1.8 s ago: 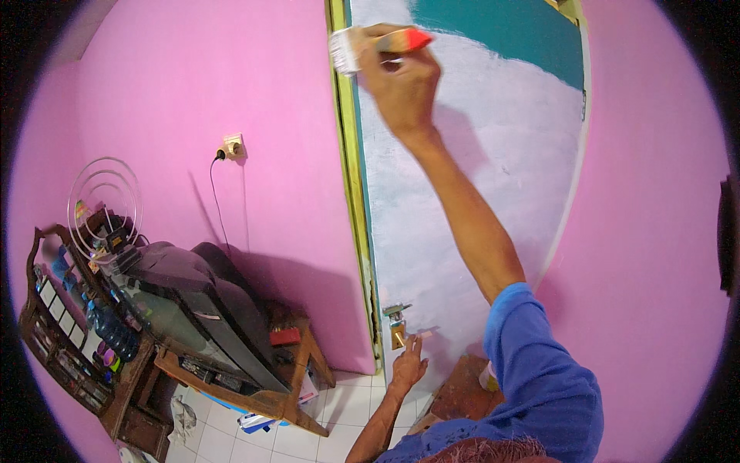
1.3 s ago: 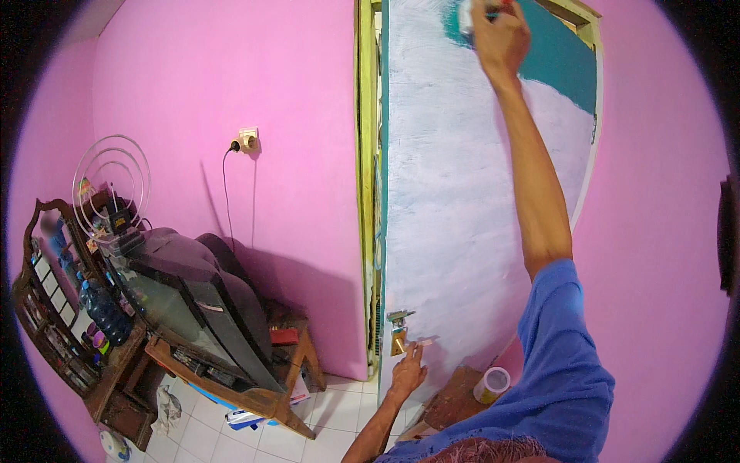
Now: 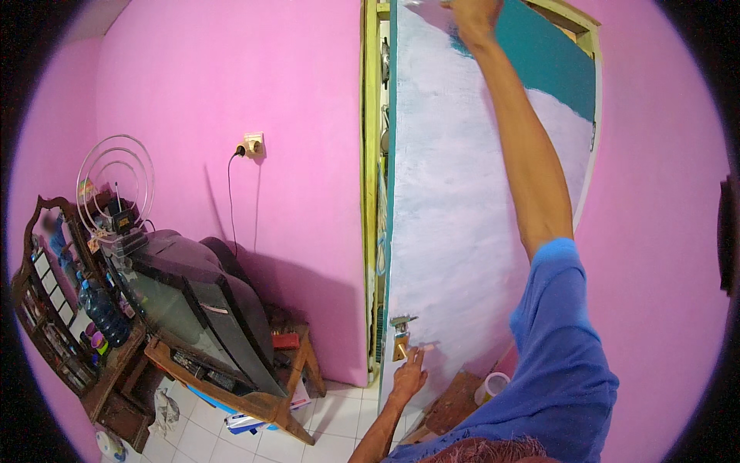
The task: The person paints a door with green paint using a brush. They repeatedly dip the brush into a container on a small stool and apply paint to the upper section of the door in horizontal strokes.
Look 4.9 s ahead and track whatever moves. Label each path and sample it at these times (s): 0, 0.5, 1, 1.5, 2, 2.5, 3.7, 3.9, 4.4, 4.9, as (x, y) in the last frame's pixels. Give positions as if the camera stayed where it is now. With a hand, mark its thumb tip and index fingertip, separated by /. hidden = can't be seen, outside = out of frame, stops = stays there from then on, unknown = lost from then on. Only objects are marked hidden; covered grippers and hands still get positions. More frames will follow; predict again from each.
paintbrush with red-tipped handle: hidden hidden outside outside outside (498, 0) (503, 379) stops
teal door partly painted white: (480, 214) (484, 214) (484, 212) (485, 208) (484, 210) (484, 209) (446, 295) (440, 297) (439, 300) (437, 303)
right hand: outside outside outside outside outside outside (505, 383)/(500, 376) (507, 390)/(500, 382) (508, 390)/(504, 383) (503, 381)/(505, 378)

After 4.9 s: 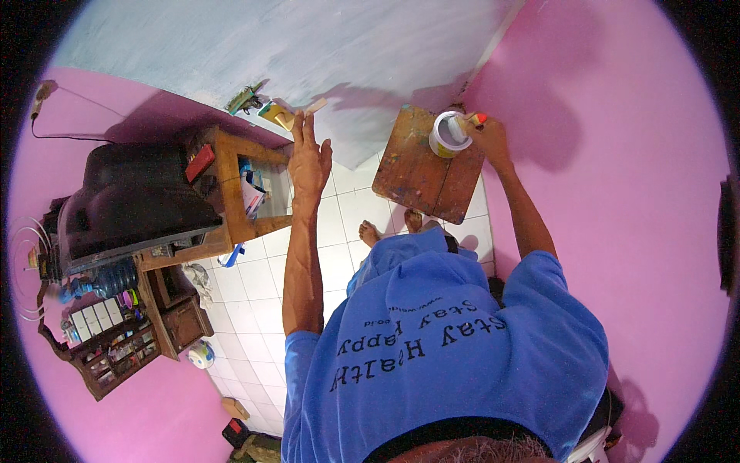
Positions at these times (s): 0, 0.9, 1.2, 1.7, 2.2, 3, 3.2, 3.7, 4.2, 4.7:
paintbrush with red-tipped handle: (466, 124) (457, 127) (464, 125) (465, 126) (467, 133) (490, 133) (486, 141) outside hidden hidden
teal door partly painted white: (318, 37) (316, 40) (320, 41) (316, 43) (313, 45) (312, 7) outside outside stops
right hand: (463, 124)/(466, 120) (449, 127)/(457, 128) (461, 127)/(468, 127) (466, 128)/(466, 122) (470, 137)/(467, 131) (509, 129)/(501, 131) (502, 145)/(494, 145) outside unknown

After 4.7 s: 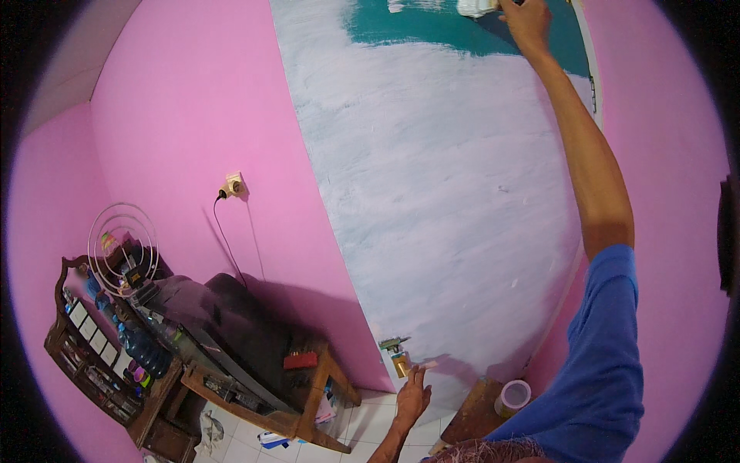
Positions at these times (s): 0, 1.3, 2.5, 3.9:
paintbrush with red-tipped handle: (489, 5) hidden hidden outside

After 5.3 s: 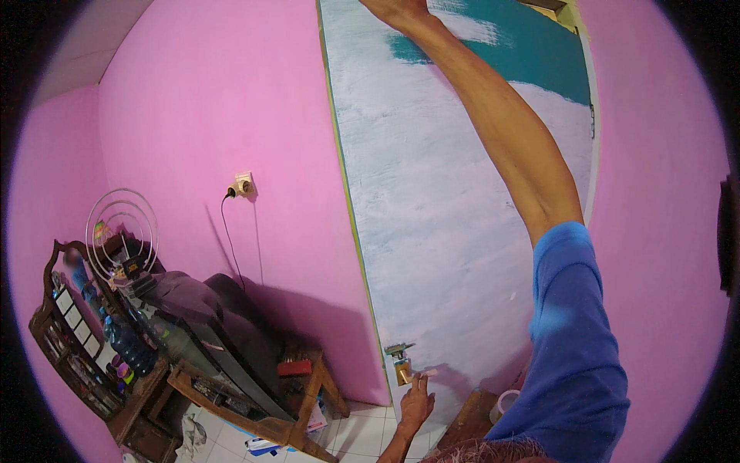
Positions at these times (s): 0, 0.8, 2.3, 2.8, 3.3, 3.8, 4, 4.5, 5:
paintbrush with red-tipped handle: hidden hidden hidden (447, 2) hidden hidden hidden outside outside
teal door partly painted white: (465, 229) (468, 226) (474, 225) (473, 227) (470, 227) (479, 224) (470, 227) (468, 229) (464, 230)

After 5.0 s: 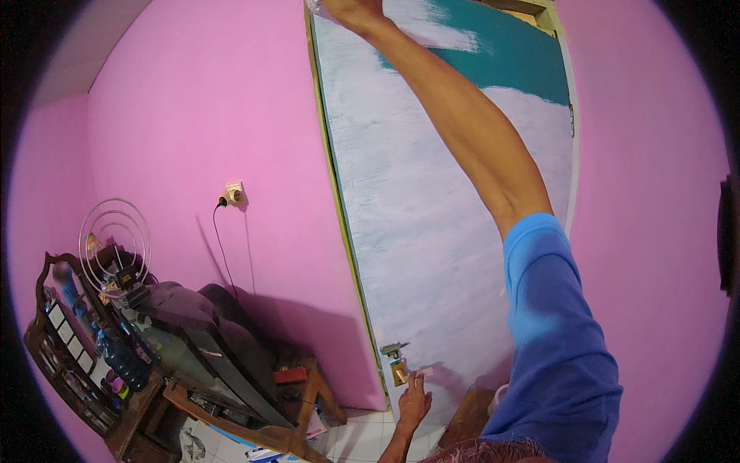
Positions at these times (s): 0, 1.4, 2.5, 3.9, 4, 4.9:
paintbrush with red-tipped handle: (317, 6) (470, 50) (375, 54) (415, 56) (381, 67) (355, 56)
right hand: outside (464, 48)/(464, 48) (363, 47)/(364, 40) (406, 48)/(403, 44) (380, 65)/(375, 61) (346, 42)/(349, 40)

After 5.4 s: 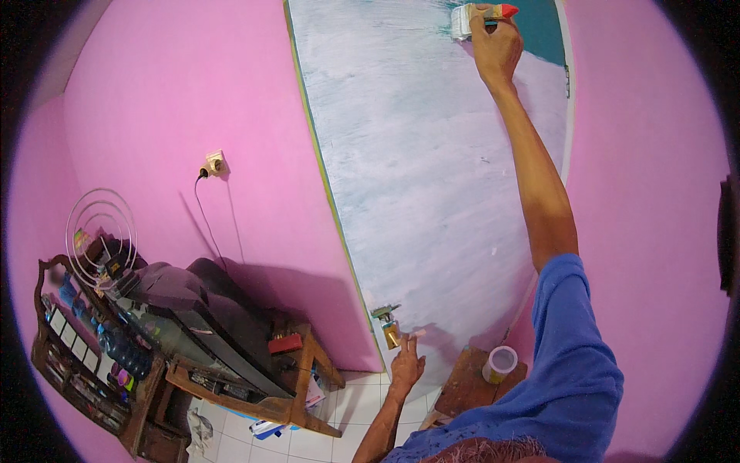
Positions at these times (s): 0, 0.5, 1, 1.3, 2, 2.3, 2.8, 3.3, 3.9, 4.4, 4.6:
paintbrush with red-tipped handle: (480, 16) (329, 5) outside outside outside (391, 7) (413, 3) (430, 1) (328, 3) (505, 35) (443, 46)
teal door partly painted white: (445, 185) (444, 184) (448, 187) (443, 187) (448, 186) (444, 186) (449, 186) (447, 184) (429, 182) stops
right hand: (473, 12)/(477, 19) outside outside outside outside (387, 5)/outside outside outside (309, 13)/(311, 8) (496, 31)/(498, 35) (441, 50)/(434, 39)

